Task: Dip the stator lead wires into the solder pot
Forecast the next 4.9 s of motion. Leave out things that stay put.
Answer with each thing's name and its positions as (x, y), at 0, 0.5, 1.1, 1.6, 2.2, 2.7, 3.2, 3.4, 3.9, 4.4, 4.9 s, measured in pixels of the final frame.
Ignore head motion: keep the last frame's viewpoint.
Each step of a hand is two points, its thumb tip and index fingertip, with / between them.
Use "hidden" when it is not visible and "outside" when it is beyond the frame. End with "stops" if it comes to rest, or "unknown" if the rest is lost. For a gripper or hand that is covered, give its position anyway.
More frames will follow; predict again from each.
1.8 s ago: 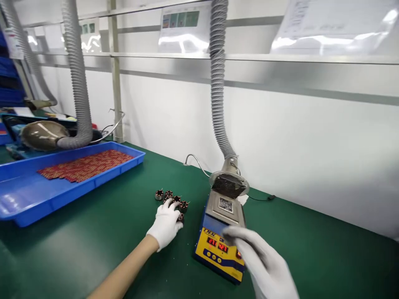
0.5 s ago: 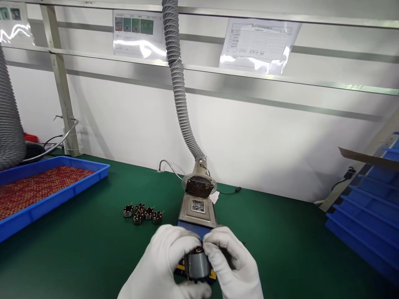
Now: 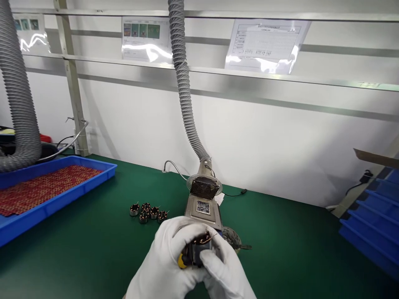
black stator with copper windings: (198, 252) (201, 248) (191, 252) (191, 249) (186, 246) (195, 249) (187, 256) (190, 245) (184, 250) stops
left hand: (206, 260)/(205, 228) (181, 249)/(185, 218) (189, 239)/(190, 233) (169, 230)/(169, 214) (181, 234)/(180, 217) (195, 267)/(199, 231) (178, 236)/(174, 238) (169, 224)/(170, 210) (182, 225)/(178, 215) (182, 228)/(182, 220) (185, 234)/(184, 218)
right hand: (208, 248)/(196, 221) (211, 242)/(192, 226) (197, 247)/(186, 228) (202, 250)/(189, 227) (198, 248)/(187, 227) (210, 236)/(190, 234) unknown

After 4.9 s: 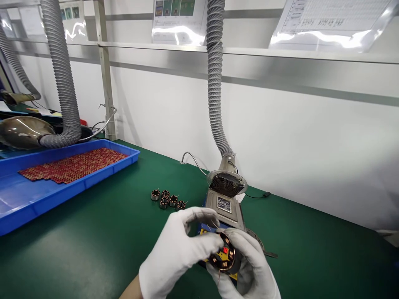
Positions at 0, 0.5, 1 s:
left hand: (220, 234)/(217, 215) (218, 228)/(217, 212) (217, 222)/(214, 217)

